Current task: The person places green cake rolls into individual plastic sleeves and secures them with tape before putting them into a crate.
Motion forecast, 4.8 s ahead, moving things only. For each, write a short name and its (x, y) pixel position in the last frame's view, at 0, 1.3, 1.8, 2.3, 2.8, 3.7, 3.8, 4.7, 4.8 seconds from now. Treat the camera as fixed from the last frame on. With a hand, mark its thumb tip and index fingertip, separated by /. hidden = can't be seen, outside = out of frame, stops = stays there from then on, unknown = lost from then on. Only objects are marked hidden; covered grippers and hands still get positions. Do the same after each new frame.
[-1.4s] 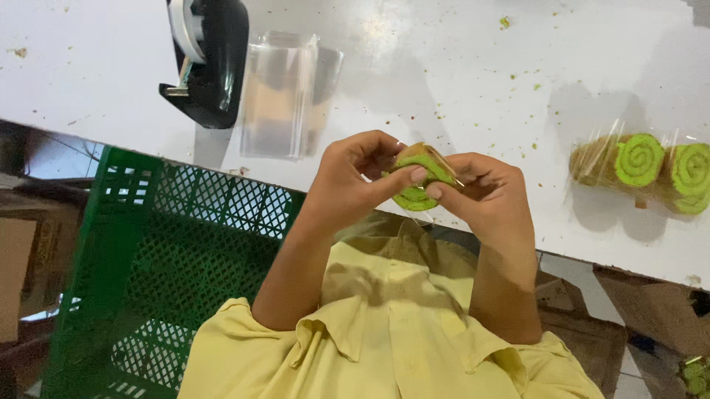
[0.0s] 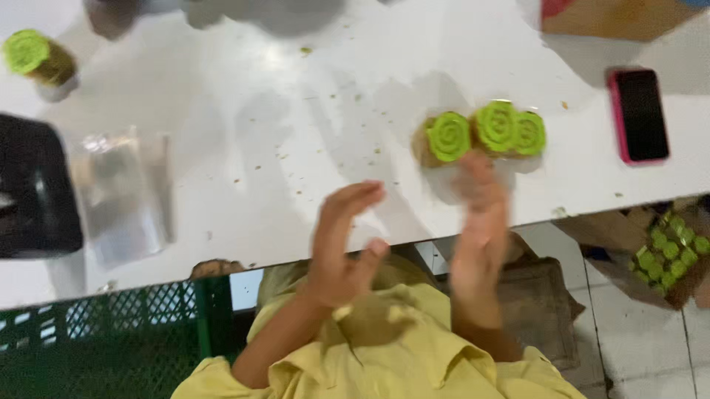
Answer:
stack of green cake roll slices: (42, 59) (42, 59) (42, 59) (42, 59) (42, 59) (42, 59) (42, 59) outside outside
green cake roll slice: (25, 51) hidden hidden hidden hidden hidden hidden outside outside
clear plastic sleeve: hidden hidden (114, 202) (168, 275) (174, 261) (144, 280) (130, 283) (97, 284) (102, 285)
left hand: (381, 242)/(381, 192) (120, 227)/(109, 201) (129, 221)/(124, 209) (141, 278)/(167, 249) (122, 272)/(161, 231) (95, 288)/(130, 240) (81, 290)/(116, 241) (48, 294)/(81, 245) (54, 292)/(87, 243)
right hand: (481, 227)/(455, 179) (285, 246)/(221, 285) (291, 225)/(240, 254) (214, 236)/(218, 219) (187, 232)/(185, 221) (75, 143)/(33, 102) (65, 112)/(55, 60) (16, 82)/outside (16, 99)/outside

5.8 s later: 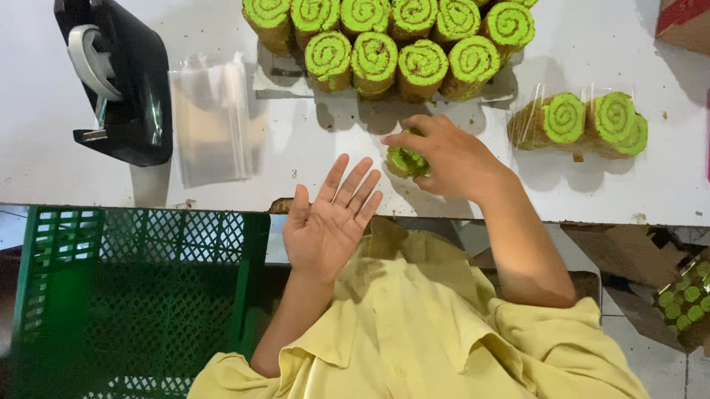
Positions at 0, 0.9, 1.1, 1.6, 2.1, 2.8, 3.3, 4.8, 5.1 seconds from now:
stack of green cake roll slices: (406, 160) (412, 144) stops
green cake roll slice: (409, 154) (390, 170) (380, 173) (376, 168) (378, 178) (384, 189) (381, 193) (369, 196) (378, 185)
clear plastic sleeve: (342, 204) (365, 191) (370, 190) (367, 186) (375, 183) (388, 180) (384, 186) (369, 199) (378, 190)
left hand: (296, 188)/(344, 158) (331, 172)/(368, 143) (337, 172)/(374, 145) (331, 165)/(368, 134) (338, 180)/(372, 144) (380, 192)/(385, 150) (382, 192)/(386, 152) (372, 188)/(372, 149) (369, 195)/(357, 160)
right hand: (420, 180)/(391, 144) (380, 197)/(378, 139) (372, 193)/(376, 143) (352, 275)/(372, 220) (399, 188)/(406, 190) (411, 178)/(405, 166) (432, 159)/(442, 135) (385, 208)/(385, 193) (388, 200)/(392, 188)

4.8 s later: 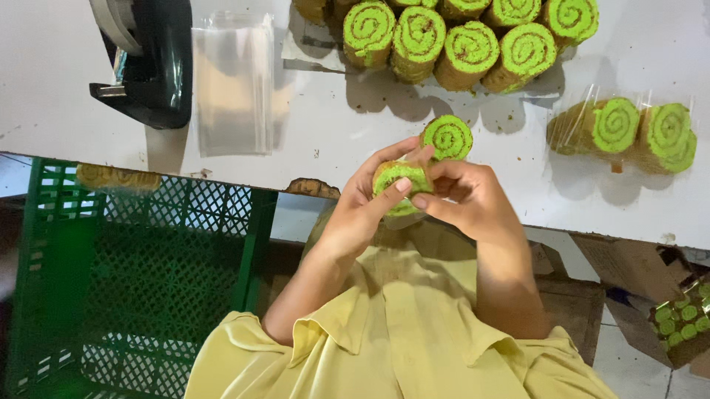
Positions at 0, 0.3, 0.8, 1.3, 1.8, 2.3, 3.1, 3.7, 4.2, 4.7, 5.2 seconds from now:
green cake roll slice: (399, 187) (410, 176) (392, 170) (321, 152) (323, 142) (338, 139) (376, 137) (399, 148) (414, 150) (424, 149) (427, 148)
clear plastic sleeve: (399, 191) (409, 182) (391, 175) (323, 154) (324, 143) (339, 140) (377, 138) (400, 149) (414, 153) (424, 151) (427, 150)
piece of clear tape: hidden hidden hidden hidden hidden (136, 90) (236, 159) (312, 167) (382, 178) (425, 164) (425, 167)
left hand: (406, 180)/(410, 137) (400, 187)/(390, 147) (375, 175)/(370, 158) (113, 72)/(121, 85) (131, 71)/(129, 81) (138, 93)/(144, 110) (234, 153)/(238, 160) (310, 173)/(307, 162) (373, 190)/(379, 177) (420, 183)/(425, 159) (398, 176)/(415, 166)
right hand: (415, 202)/(416, 185) (417, 193)/(422, 181) (395, 183)/(405, 178) (329, 164)/(331, 154) (328, 151)/(329, 143) (343, 151)/(344, 140) (381, 151)/(389, 140) (398, 164)/(411, 156) (417, 166)/(426, 158) (429, 166)/(444, 160) (431, 165)/(440, 159)

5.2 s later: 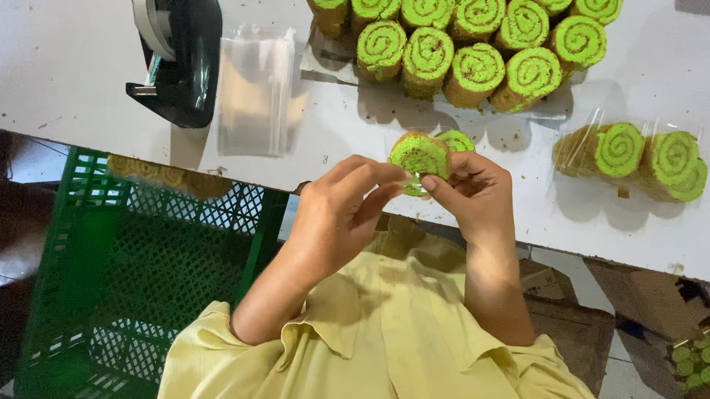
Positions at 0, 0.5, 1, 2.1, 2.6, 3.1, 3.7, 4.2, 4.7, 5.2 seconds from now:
green cake roll slice: (419, 162) (423, 167) (441, 183) (669, 159) stops
green cake roll slice: (455, 144) (455, 144) (455, 144) (455, 144) (455, 144) (455, 144) (455, 144) (455, 144) (455, 144) (443, 157)
clear plastic sleeve: (419, 164) (423, 169) (440, 184) (669, 157) stops
clear plastic sleeve: hidden hidden hidden hidden hidden hidden (258, 90) (337, 220) (395, 211) (364, 200)
left hand: (386, 187)/(401, 178) (414, 176)/(418, 124) (438, 191)/(382, 94) (496, 284)/(511, 224) (338, 192)/(362, 115) (363, 331)/(421, 246) (264, 133)/(260, 107) (294, 204)/(330, 196) (355, 184)/(410, 171) (328, 174)/(376, 158)
right hand: (424, 179)/(433, 173) (424, 182)/(446, 189) (443, 205)/(456, 194) (628, 292)/(561, 207) (553, 328)/(428, 272) (454, 259)/(396, 198) (535, 256)/(410, 259) (432, 243)/(414, 174) (421, 207)/(430, 194) (461, 183)/(423, 149)

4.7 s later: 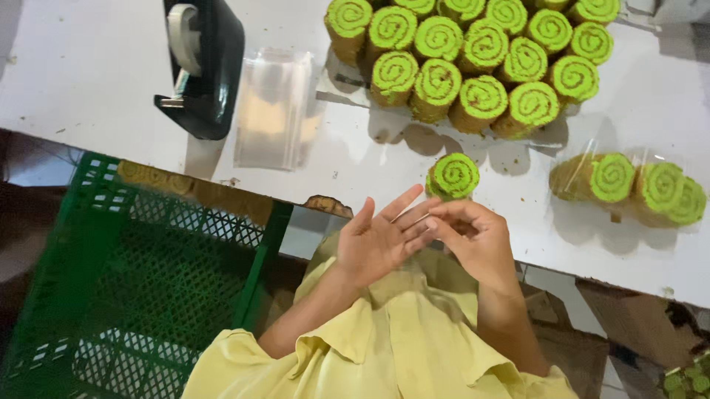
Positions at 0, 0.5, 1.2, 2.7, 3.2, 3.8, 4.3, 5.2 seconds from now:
green cake roll slice: (455, 175) (451, 176) (416, 207) (406, 205) (396, 208) (388, 208) (378, 201) (400, 207)
clear plastic sleeve: (404, 225) (374, 213) (388, 226) (400, 213) (395, 214) (389, 212) (380, 211) (397, 213)
left hand: (367, 198)/(419, 188) (341, 187)/(387, 174) (366, 193)/(408, 180) (395, 207)/(402, 179) (392, 202)/(397, 180) (385, 201)/(388, 179) (376, 197)/(376, 174) (391, 210)/(386, 197)
right hand: (429, 223)/(437, 210) (468, 200)/(432, 167) (421, 235)/(405, 179) (412, 202)/(430, 192) (418, 203)/(441, 165) (406, 207)/(408, 201) (400, 222)/(392, 207) (412, 216)/(423, 211)

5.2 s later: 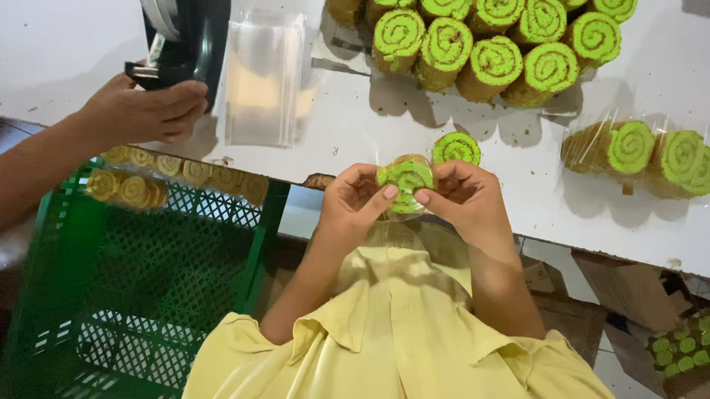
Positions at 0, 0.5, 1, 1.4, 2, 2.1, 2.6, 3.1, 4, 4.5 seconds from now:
green cake roll slice: (405, 184) (400, 178) (385, 154) (373, 151) (381, 147) (382, 147) (387, 149) (394, 150) (412, 160) (430, 169)
clear plastic sleeve: (403, 191) (398, 183) (386, 157) (372, 153) (380, 148) (381, 149) (386, 149) (393, 151) (412, 161) (430, 170)
piece of clear tape: hidden hidden hidden hidden hidden hidden outside (232, 57) (410, 175) hidden
left hand: (397, 188)/(391, 174) (389, 181)/(384, 172) (272, 97)/(270, 87) outside outside outside outside (229, 62)/(231, 66) (404, 175)/(393, 98) (414, 182)/(384, 87)
right hand: (418, 193)/(430, 188) (406, 188)/(420, 177) (392, 161)/(403, 151) (384, 159)/(402, 151) (393, 156)/(405, 145) (394, 157)/(408, 144) (401, 159)/(412, 140) (408, 160)/(416, 148) (409, 176)/(433, 164) (421, 192)/(449, 175)

